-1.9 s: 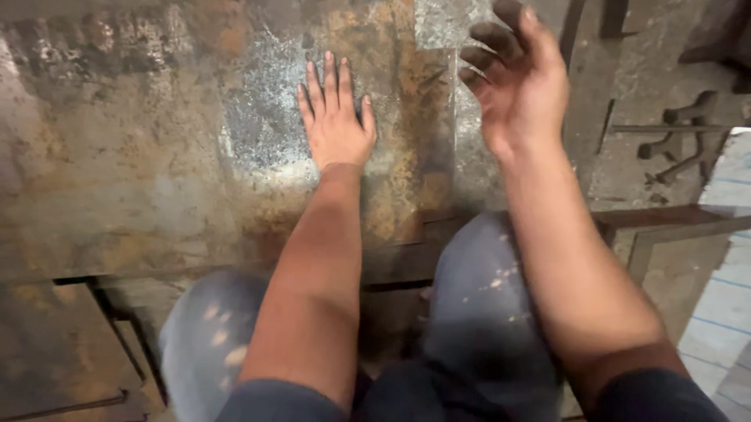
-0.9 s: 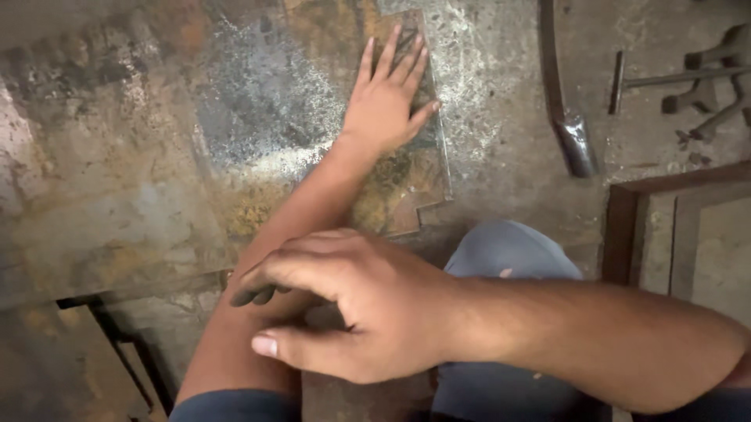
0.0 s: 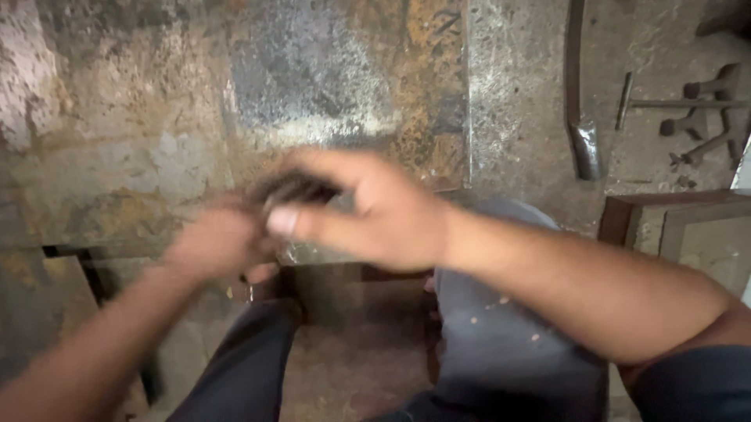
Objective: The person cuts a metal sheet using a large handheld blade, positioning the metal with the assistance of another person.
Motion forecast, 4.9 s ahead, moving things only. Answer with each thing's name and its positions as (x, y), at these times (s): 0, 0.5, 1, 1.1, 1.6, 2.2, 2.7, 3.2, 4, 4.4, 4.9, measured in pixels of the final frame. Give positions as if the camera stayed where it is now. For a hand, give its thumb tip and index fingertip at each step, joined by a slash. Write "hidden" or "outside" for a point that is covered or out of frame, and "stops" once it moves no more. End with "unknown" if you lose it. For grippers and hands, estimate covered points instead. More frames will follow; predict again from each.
rusty notched metal sheet: (223, 105) (223, 105) (238, 135) (241, 132) (238, 136) (200, 123) (182, 106) (179, 101) hidden hidden hidden
left hand: (274, 246)/(264, 224) (136, 261)/(124, 262) (138, 265)/(126, 265) (144, 273)/(125, 271) (142, 266)/(149, 270) (56, 231)/(82, 216) outside (58, 222)/(78, 213) (103, 276)/(111, 285) (132, 278)/(79, 287) (131, 267)/(81, 252)
right hand: (280, 227)/(257, 203) (493, 115)/(503, 109) (478, 154)/(491, 156) (482, 149)/(496, 150) (487, 106)/(498, 115) (473, 46)/(474, 67) (463, 46)/(456, 70) (369, 107)/(371, 94) (47, 14)/outside (382, 176)/(376, 167) (419, 150)/(416, 143)

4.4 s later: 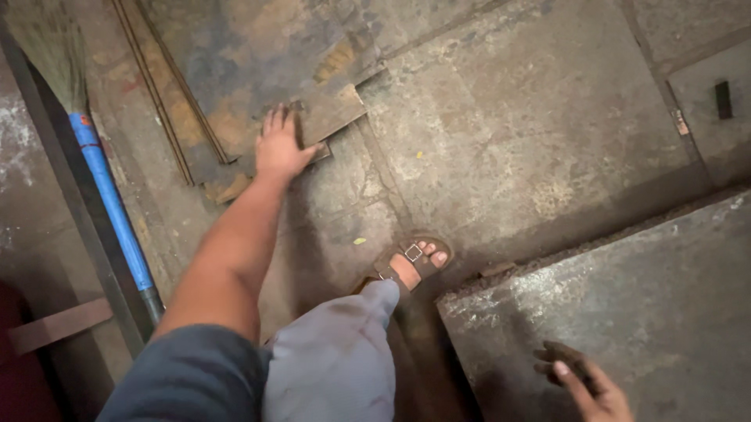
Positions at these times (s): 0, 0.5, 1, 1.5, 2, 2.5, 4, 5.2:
rusty notched metal sheet: hidden hidden hidden hidden outside outside (461, 81) (483, 61)
left hand: (320, 150)/(291, 111) (328, 142)/(324, 96) (328, 123)/(327, 92) (387, 112)/(377, 78) outside outside (342, 138)/(372, 143) (371, 108)/(394, 122)
right hand: (557, 364)/(553, 342) (587, 371)/(585, 357) (591, 377)/(583, 356) (623, 202)/(691, 211) (585, 178)/(646, 175) (579, 184)/(644, 176) (562, 278)/(560, 272) (526, 241)/(558, 227)

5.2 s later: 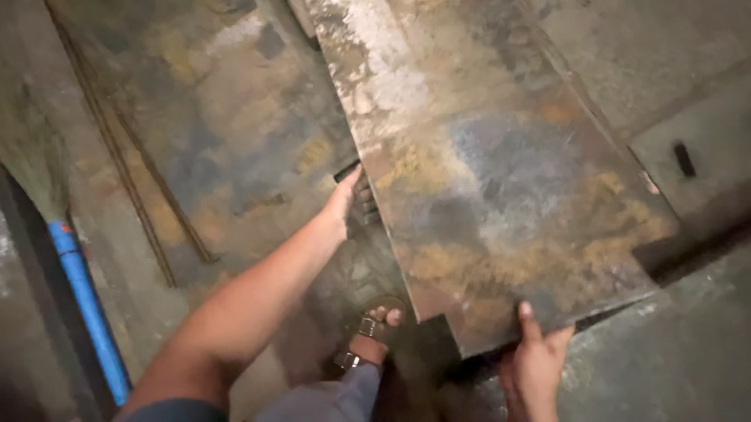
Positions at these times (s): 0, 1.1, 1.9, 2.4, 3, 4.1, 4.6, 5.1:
rusty notched metal sheet: (205, 111) (205, 111) (210, 130) (225, 123) (249, 128) (444, 185) (514, 204) (542, 225)
left hand: (362, 171)/(384, 182) (314, 207)/(334, 217) (323, 224)/(325, 180) (332, 211)/(336, 178) (401, 184)/(410, 171) (293, 161)/(319, 151) (483, 271)/(484, 271) (363, 137)/(338, 107)
right hand: (523, 308)/(552, 293) (506, 345)/(496, 365) (493, 344)/(486, 368) (489, 341)/(481, 368) (407, 295)/(416, 273) (724, 343)/(720, 321) (543, 349)/(511, 322) (606, 323)/(600, 317)

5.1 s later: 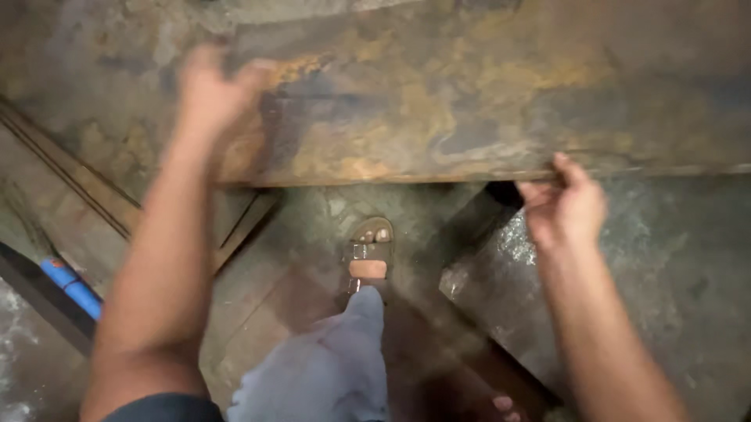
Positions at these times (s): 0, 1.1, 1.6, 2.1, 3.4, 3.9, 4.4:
rusty notched metal sheet: (469, 94) (631, 82) outside outside outside outside outside
left hand: (257, 76)/(225, 60) (385, 190)/(382, 202) (575, 153)/(564, 115) (577, 156)/(528, 140) (578, 201)/(550, 165) (582, 203)/(549, 170) (559, 227)/(538, 190)
right hand: (563, 158)/(556, 155) (700, 222)/(732, 230) outside outside outside outside outside

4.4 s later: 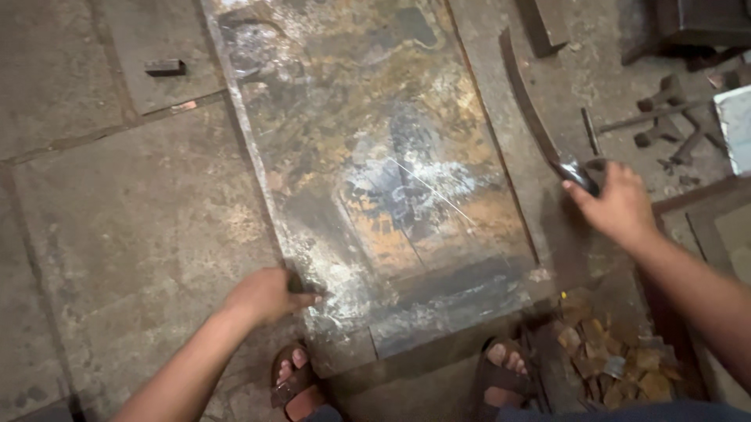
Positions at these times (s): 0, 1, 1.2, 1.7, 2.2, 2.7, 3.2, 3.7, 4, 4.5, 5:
rusty notched metal sheet: (370, 164) (353, 201) stops
long curved metal blade: (534, 120) (547, 280) (539, 295) (528, 345) (651, 357) (613, 363) (540, 360) (530, 283) (490, 193) (441, 127) (441, 127)
left hand: (316, 303)/(289, 297) (390, 297)/(388, 264) (441, 275)/(441, 239) (442, 256)/(422, 213) (420, 243)/(409, 207) (416, 230)/(398, 197) (419, 228)/(401, 207) (436, 235)/(421, 200) (434, 229)/(417, 195) (432, 227)/(412, 194) (408, 225)/(397, 188)
right hand: (569, 182)/(601, 163) (589, 386)/(609, 384) (568, 399)/(571, 389) outside (584, 375)/(592, 373) outside outside (558, 379)/(575, 401) (521, 271)/(533, 271) (464, 187)/(483, 157) (453, 199)/(491, 189)

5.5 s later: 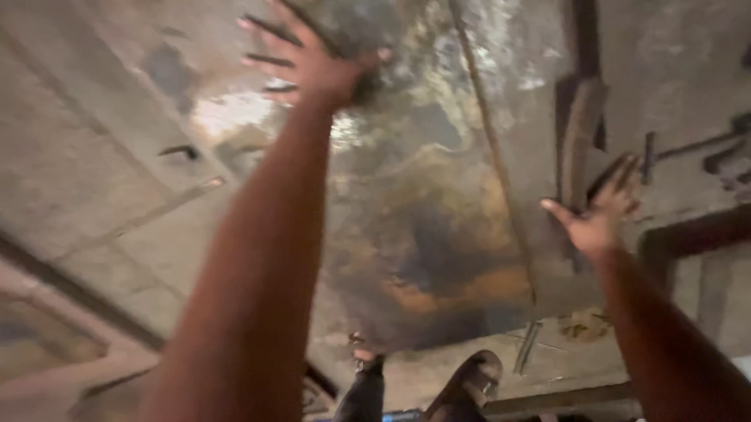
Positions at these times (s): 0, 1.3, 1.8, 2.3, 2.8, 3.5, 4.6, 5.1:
long curved metal blade: (576, 158) (576, 158) (586, 303) (678, 400) (508, 69) hidden hidden hidden
left hand: (378, 49)/(286, 4) (386, 87)/(264, 6) (355, 41)/outside (379, 15)/outside outside (403, 15)/outside (396, 5)/outside outside
right hand: (548, 202)/(640, 154) (523, 224)/(611, 190) (556, 281)/(578, 276) (650, 365)/(638, 355) (531, 169)/(528, 192) unknown

